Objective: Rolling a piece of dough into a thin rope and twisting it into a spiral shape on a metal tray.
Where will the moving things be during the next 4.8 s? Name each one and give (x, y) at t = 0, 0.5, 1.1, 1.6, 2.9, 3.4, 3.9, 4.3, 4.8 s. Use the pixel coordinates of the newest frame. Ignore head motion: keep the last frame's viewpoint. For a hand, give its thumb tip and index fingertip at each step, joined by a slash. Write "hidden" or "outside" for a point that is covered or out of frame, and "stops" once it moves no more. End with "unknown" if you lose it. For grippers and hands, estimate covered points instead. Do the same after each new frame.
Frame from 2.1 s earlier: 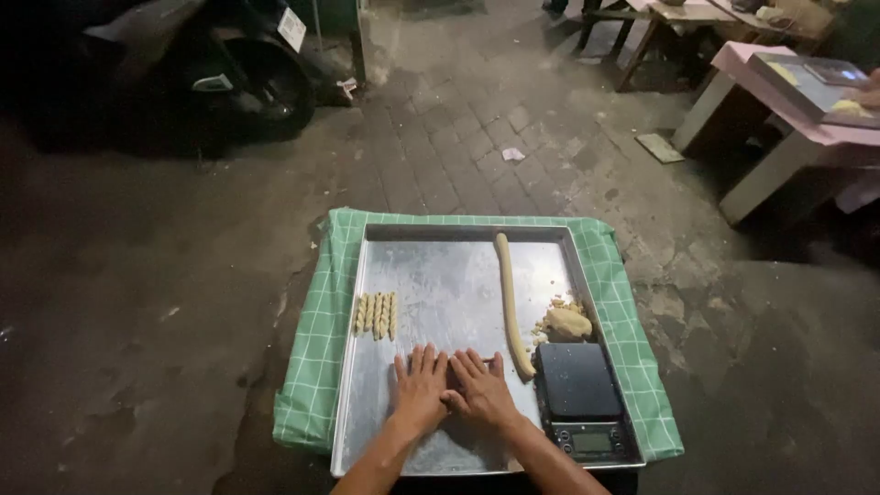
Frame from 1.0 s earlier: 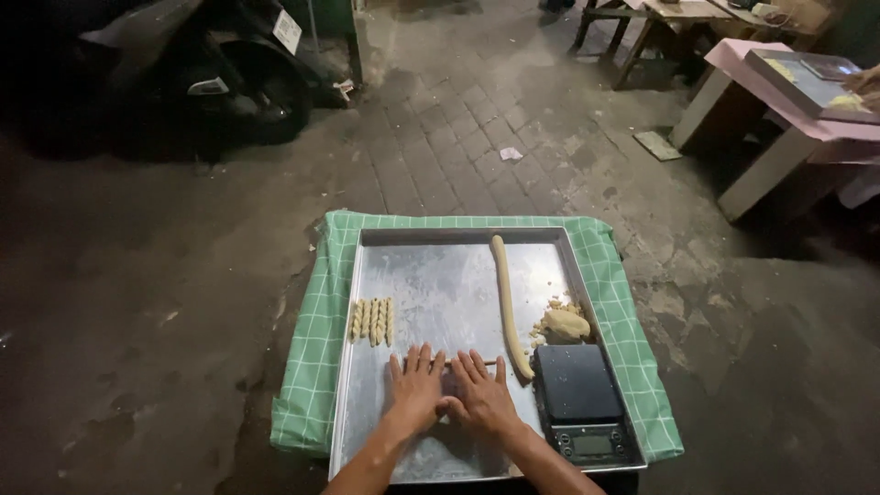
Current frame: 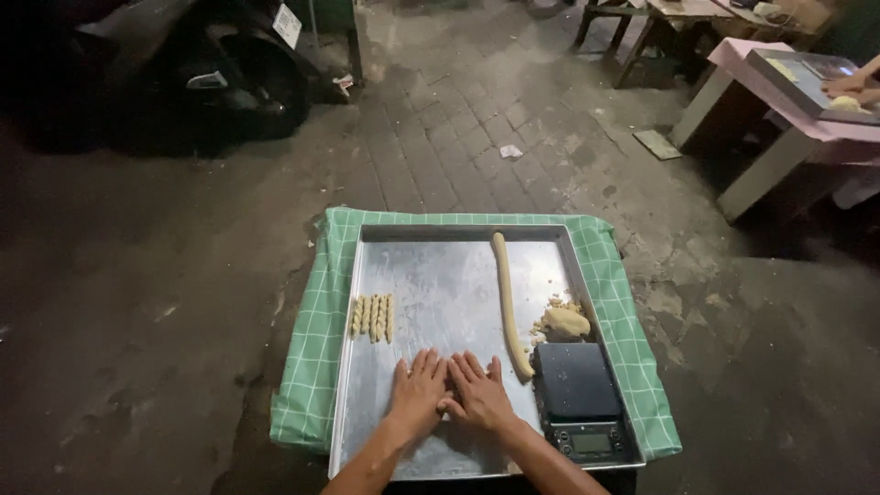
left hand: (448, 394)/(444, 359) (440, 376)/(432, 373) (444, 384)/(440, 379) (437, 406)/(440, 373) (428, 429)/(437, 378) (429, 424)/(433, 376) (432, 414)/(434, 364) (434, 422)/(434, 369) (439, 431)/(438, 374)
right hand: (442, 401)/(452, 359) (453, 388)/(461, 360) (467, 381)/(466, 379) (451, 401)/(448, 371) (424, 422)/(443, 371) (424, 421)/(442, 371) (430, 413)/(445, 367) (435, 414)/(451, 368) (438, 424)/(453, 374)

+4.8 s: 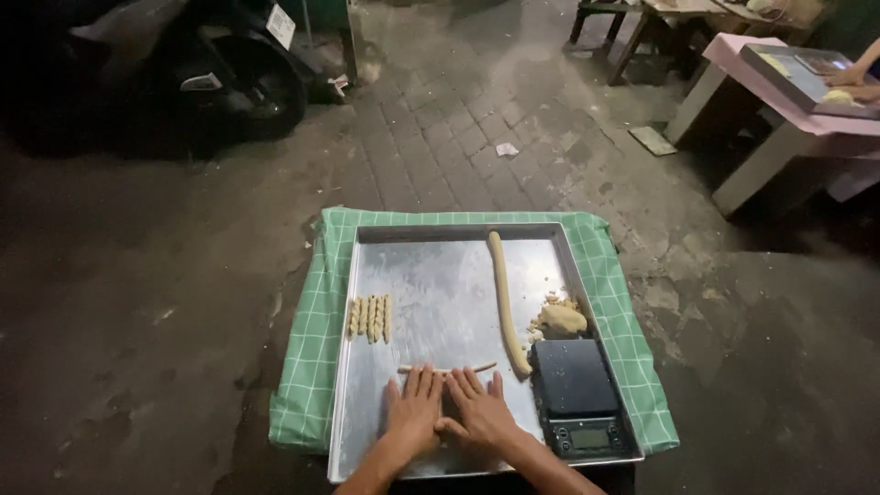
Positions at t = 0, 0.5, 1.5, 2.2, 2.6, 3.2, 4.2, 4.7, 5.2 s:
left hand: (439, 431)/(437, 374) (442, 407)/(433, 370) (441, 416)/(440, 368) (442, 416)/(437, 369) (447, 413)/(435, 366) (434, 418)/(438, 366) (437, 391)/(434, 384) (448, 413)/(439, 367) (444, 416)/(438, 366)
right hand: (438, 424)/(452, 374) (445, 423)/(458, 375) (442, 407)/(456, 364) (445, 411)/(457, 366) (451, 413)/(459, 369) (435, 411)/(452, 366) (455, 406)/(460, 370) (446, 412)/(452, 368) (442, 416)/(452, 367)

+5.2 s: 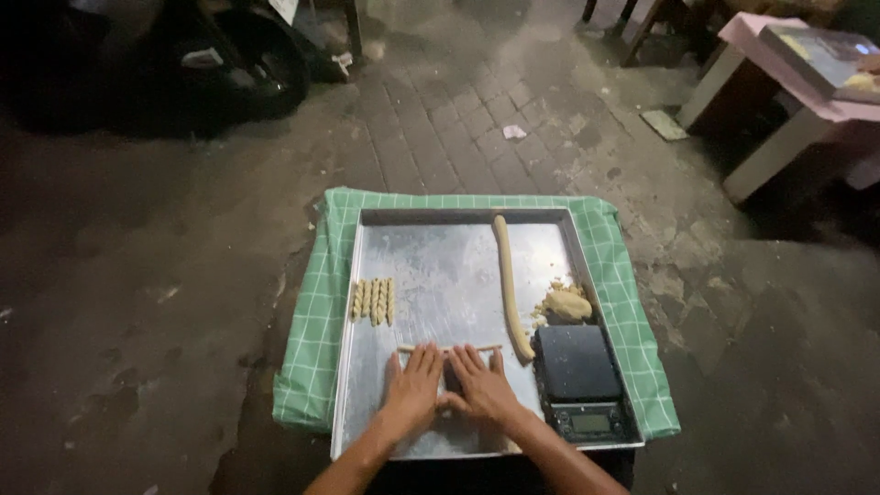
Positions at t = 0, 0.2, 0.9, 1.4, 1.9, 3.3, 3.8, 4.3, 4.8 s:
left hand: (444, 399)/(439, 350) (442, 396)/(438, 347) (447, 383)/(432, 346) (443, 388)/(434, 346) (437, 391)/(433, 344) (410, 401)/(415, 354) (417, 402)/(416, 352) (432, 402)/(413, 353) (461, 397)/(439, 347)
right hand: (442, 399)/(454, 351) (442, 393)/(454, 348) (455, 380)/(462, 348) (439, 389)/(452, 347) (443, 386)/(455, 346) (408, 396)/(425, 348) (416, 396)/(435, 348) (423, 406)/(441, 354) (499, 362)/(503, 329)

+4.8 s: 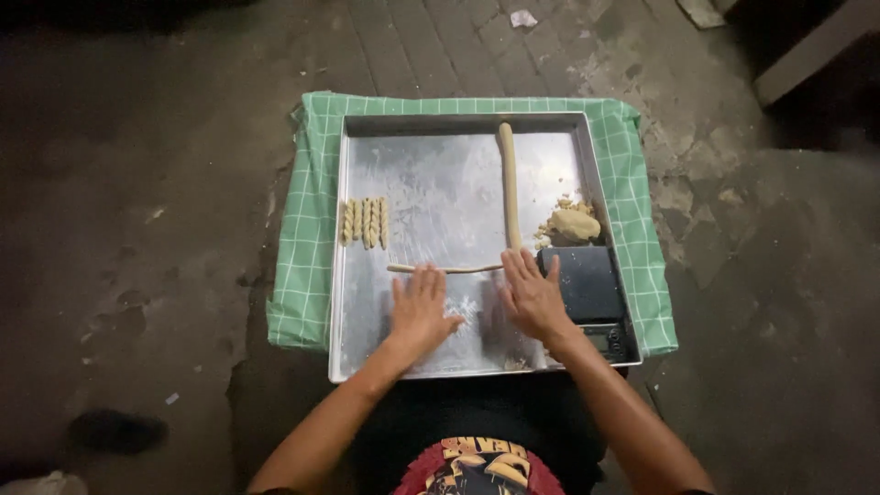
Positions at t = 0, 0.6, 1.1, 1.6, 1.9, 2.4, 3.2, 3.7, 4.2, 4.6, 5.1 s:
left hand: (462, 320)/(439, 270) (490, 309)/(490, 266) (490, 306)/(487, 258) (442, 311)/(420, 264) (414, 316)/(415, 272) (422, 305)/(415, 260) (430, 305)/(410, 259) (438, 316)/(428, 268) (432, 302)/(407, 258) (450, 283)/(427, 241) (402, 274)/(407, 252)
right hand: (501, 285)/(506, 251) (505, 296)/(505, 259) (501, 292)/(501, 257) (459, 305)/(463, 269) (421, 309)/(429, 268) (426, 303)/(436, 264) (432, 301)/(446, 263) (450, 307)/(458, 267) (456, 306)/(464, 267) (457, 282)/(469, 242) (496, 272)/(496, 247)

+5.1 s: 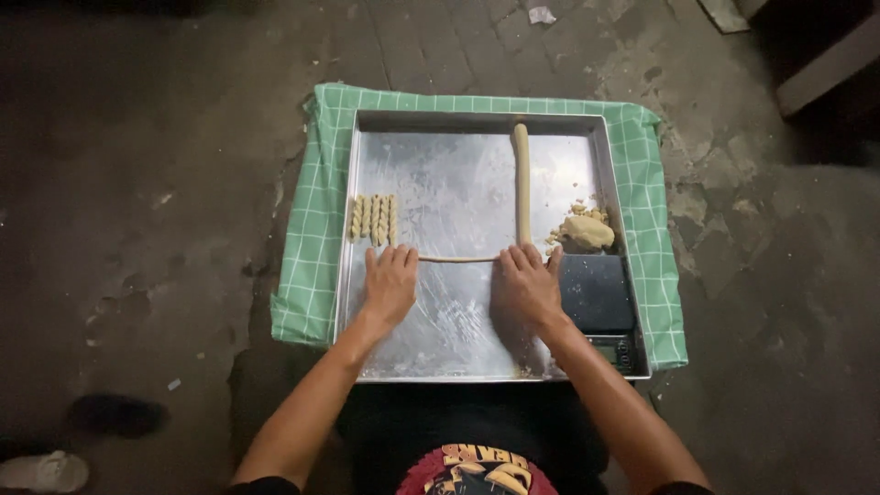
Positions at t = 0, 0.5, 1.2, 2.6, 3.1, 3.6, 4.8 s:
thin dough rope: (458, 258) (457, 259) (456, 264) (455, 277) (455, 279) (459, 259) (460, 259)
left hand: (407, 273)/(413, 251) (429, 289)/(425, 281) (451, 297)/(451, 295) (442, 267)/(440, 257) (446, 264)/(448, 255) (465, 275)/(459, 260) (461, 268)/(455, 264)
right hand: (503, 276)/(505, 250) (480, 290)/(484, 283) (469, 297)/(464, 287) (477, 283)/(477, 264) (478, 283)/(475, 265) (482, 279)/(477, 264) (478, 258)/(463, 255)

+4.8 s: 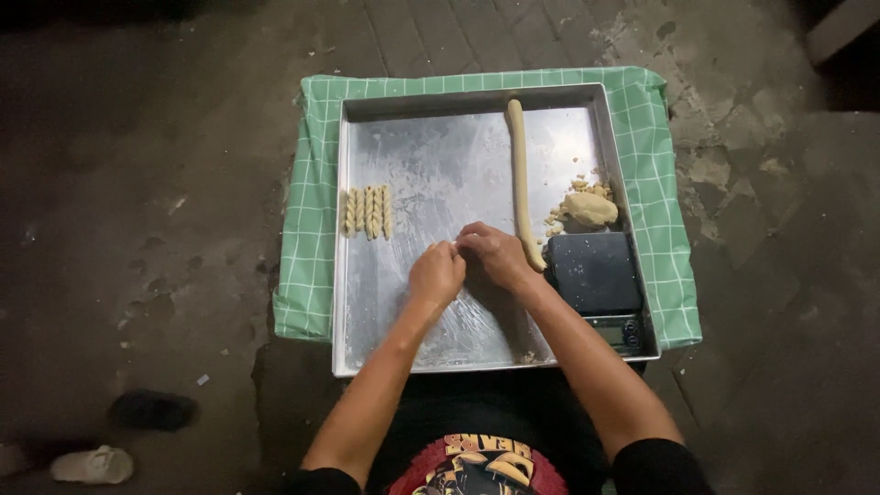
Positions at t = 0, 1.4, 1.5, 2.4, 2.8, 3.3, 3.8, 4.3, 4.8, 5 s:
thin dough rope: (457, 247) (447, 259) (447, 260) (455, 263) stops
left hand: (459, 257)/(453, 254) (443, 272)/(438, 262) (445, 271)/(439, 262) (456, 268)/(447, 252) (455, 257)/(450, 256) (452, 258)/(448, 258) (453, 255)/(447, 257) (453, 255)/(448, 257) (446, 265)/(449, 263) (458, 273)/(458, 268)
right hand: (475, 246)/(460, 244) (451, 296)/(456, 285) (449, 296)/(456, 285) (468, 274)/(472, 274) (466, 271)/(472, 264) (464, 263)/(458, 250) (467, 262)/(468, 260) (469, 268)/(473, 268) (463, 265)/(465, 265) (464, 263)/(459, 262)

